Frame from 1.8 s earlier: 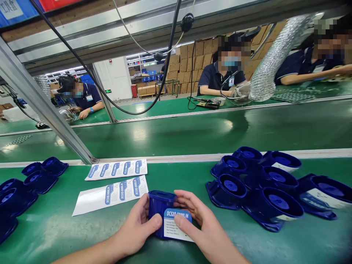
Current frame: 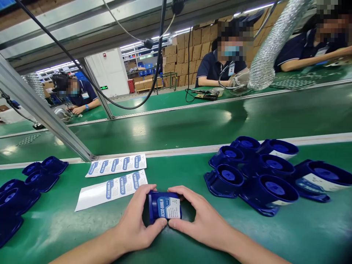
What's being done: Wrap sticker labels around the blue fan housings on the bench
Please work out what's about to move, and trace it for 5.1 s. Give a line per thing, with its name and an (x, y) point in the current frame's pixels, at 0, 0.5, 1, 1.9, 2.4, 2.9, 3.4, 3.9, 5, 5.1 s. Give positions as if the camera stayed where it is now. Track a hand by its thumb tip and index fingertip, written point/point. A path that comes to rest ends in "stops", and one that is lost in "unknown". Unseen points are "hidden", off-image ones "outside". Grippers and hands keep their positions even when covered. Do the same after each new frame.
blue fan housing: (164, 208) (165, 217) (164, 219) (165, 222) (165, 224) (166, 228) (166, 230) (167, 236) (169, 241) (170, 243)
blue and white sticker label: (169, 208) (170, 219) (170, 223) (170, 225) (170, 225) (171, 230) (171, 235) (173, 242) (173, 251) (174, 251)
left hand: (162, 219)/(157, 188) (165, 228)/(160, 208) (166, 233)/(156, 215) (171, 236)/(152, 220) (161, 240)/(164, 209) (172, 246)/(166, 219) (173, 250)/(166, 223) (173, 255)/(166, 233) (163, 216)/(164, 215) (164, 215)/(164, 215)
right hand: (172, 220)/(167, 191) (169, 232)/(167, 204) (172, 236)/(169, 212) (174, 243)/(175, 217) (173, 251)/(165, 208) (168, 246)/(169, 217) (170, 251)/(170, 221) (171, 244)/(178, 238) (166, 240)/(176, 234) (165, 232)/(175, 235)

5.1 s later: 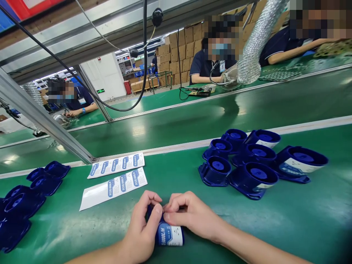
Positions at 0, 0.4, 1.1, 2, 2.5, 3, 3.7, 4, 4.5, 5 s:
blue fan housing: (167, 229) (163, 228) (171, 231) (169, 238) (163, 235) (163, 193) (163, 205) (165, 209) (163, 217) (162, 215)
blue and white sticker label: (170, 235) (167, 235) (174, 246) (174, 248) (167, 245) (165, 198) (162, 212) (164, 214) (161, 224) (158, 220)
left hand: (160, 205)/(161, 206) (157, 204)/(159, 197) (161, 214)/(166, 201) (161, 222)/(162, 198) (147, 186)/(154, 188) (150, 196)/(151, 179) (156, 202)/(155, 186) (152, 203)/(156, 180) (158, 209)/(159, 195) (171, 225)/(157, 188)
right hand: (162, 220)/(171, 222) (167, 241)/(156, 223) (159, 240)/(157, 233) (188, 248)/(164, 217) outside/(156, 207) (175, 210)/(164, 179) (171, 227)/(166, 182) (175, 240)/(169, 183) (184, 226)/(163, 190) (185, 228)/(161, 192)

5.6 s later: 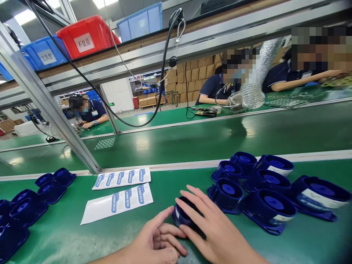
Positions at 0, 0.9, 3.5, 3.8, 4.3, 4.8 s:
blue fan housing: (186, 215) (202, 187) stops
blue fan housing: (64, 177) (64, 177) (179, 230) (176, 231) (173, 237) (179, 240)
blue and white sticker label: (177, 216) (196, 187) stops
blue and white sticker label: (118, 202) (118, 202) hidden (178, 186) (186, 180) (189, 179)
partly used label backing sheet: (117, 204) (122, 203) (110, 203) stops
left hand: (177, 263)/(174, 208) (106, 222)/(111, 204) (166, 222)/(185, 217) (158, 208)/(184, 221) (159, 208)/(184, 217) (163, 218)/(173, 208)
right hand: (186, 221)/(177, 200) (144, 220)/(135, 219) unknown

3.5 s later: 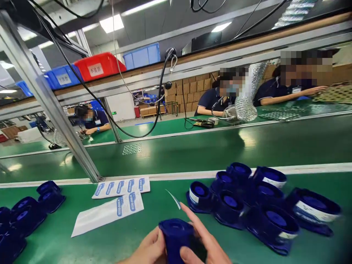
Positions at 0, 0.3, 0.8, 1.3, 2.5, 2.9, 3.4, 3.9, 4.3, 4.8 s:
blue fan housing: (177, 241) (174, 243) (171, 248) (177, 251) (168, 228) stops
blue and white sticker label: hidden (177, 196) (183, 190) (186, 190) (189, 231) (187, 234) stops
left hand: (164, 231)/(183, 228) (157, 218)/(183, 233) (158, 218)/(182, 228) (162, 227)/(172, 219) (168, 232)/(163, 204) (169, 236)/(167, 211) stops

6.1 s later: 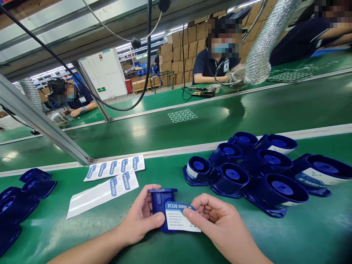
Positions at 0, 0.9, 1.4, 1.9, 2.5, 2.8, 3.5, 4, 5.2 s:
blue fan housing: (164, 210) (164, 210) (163, 209) (168, 213) (172, 218) (173, 219) (165, 195) (167, 206) (166, 222)
blue and white sticker label: (183, 217) (182, 216) (179, 217) (184, 221) (186, 230) (187, 229) (172, 191) (171, 205) (171, 229)
left hand: (164, 218)/(162, 190) (164, 218)/(161, 189) (163, 223)/(160, 188) (167, 224)/(164, 192) (165, 223)/(166, 201) (166, 222)/(166, 202) (160, 210)/(151, 200) (163, 220)/(155, 188) (171, 238)/(157, 220)
right hand: (182, 206)/(192, 215) (181, 207)/(191, 214) (180, 207)/(187, 215) (176, 213)/(176, 188) (175, 241)/(172, 196) (175, 247)/(173, 197) (175, 227)/(176, 179) (177, 222)/(173, 193) (173, 244)/(173, 216)

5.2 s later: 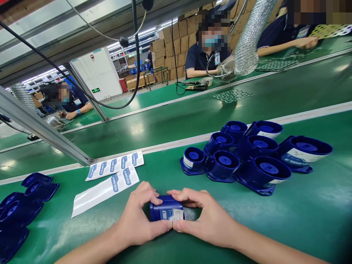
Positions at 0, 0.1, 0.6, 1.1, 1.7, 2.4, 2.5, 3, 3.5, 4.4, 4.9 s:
blue fan housing: (166, 210) (166, 210) (166, 210) (166, 212) (167, 215) (168, 216) (168, 216) (170, 219) (169, 221) (171, 227) (173, 227)
blue and white sticker label: (172, 215) (172, 215) (172, 215) (172, 217) (172, 219) (173, 220) (173, 220) (175, 221) (176, 222) (176, 233) (177, 236)
left hand: (172, 223)/(158, 208) (172, 224)/(159, 209) (173, 223)/(166, 200) (169, 228)/(168, 197) (168, 231)/(166, 200) (176, 231)/(168, 201) (176, 231)/(167, 203) (177, 227)/(171, 210) (175, 223)/(168, 214) (163, 213)/(170, 218) (160, 212)/(166, 204)
right hand: (174, 228)/(173, 204) (174, 228)/(173, 205) (174, 226)/(174, 204) (175, 225)/(168, 202) (172, 233)/(168, 203) (173, 233)/(169, 209) (172, 235)/(170, 210) (177, 239)/(171, 215) (178, 235)/(173, 223) (170, 241)/(179, 218) (170, 227)/(167, 215)

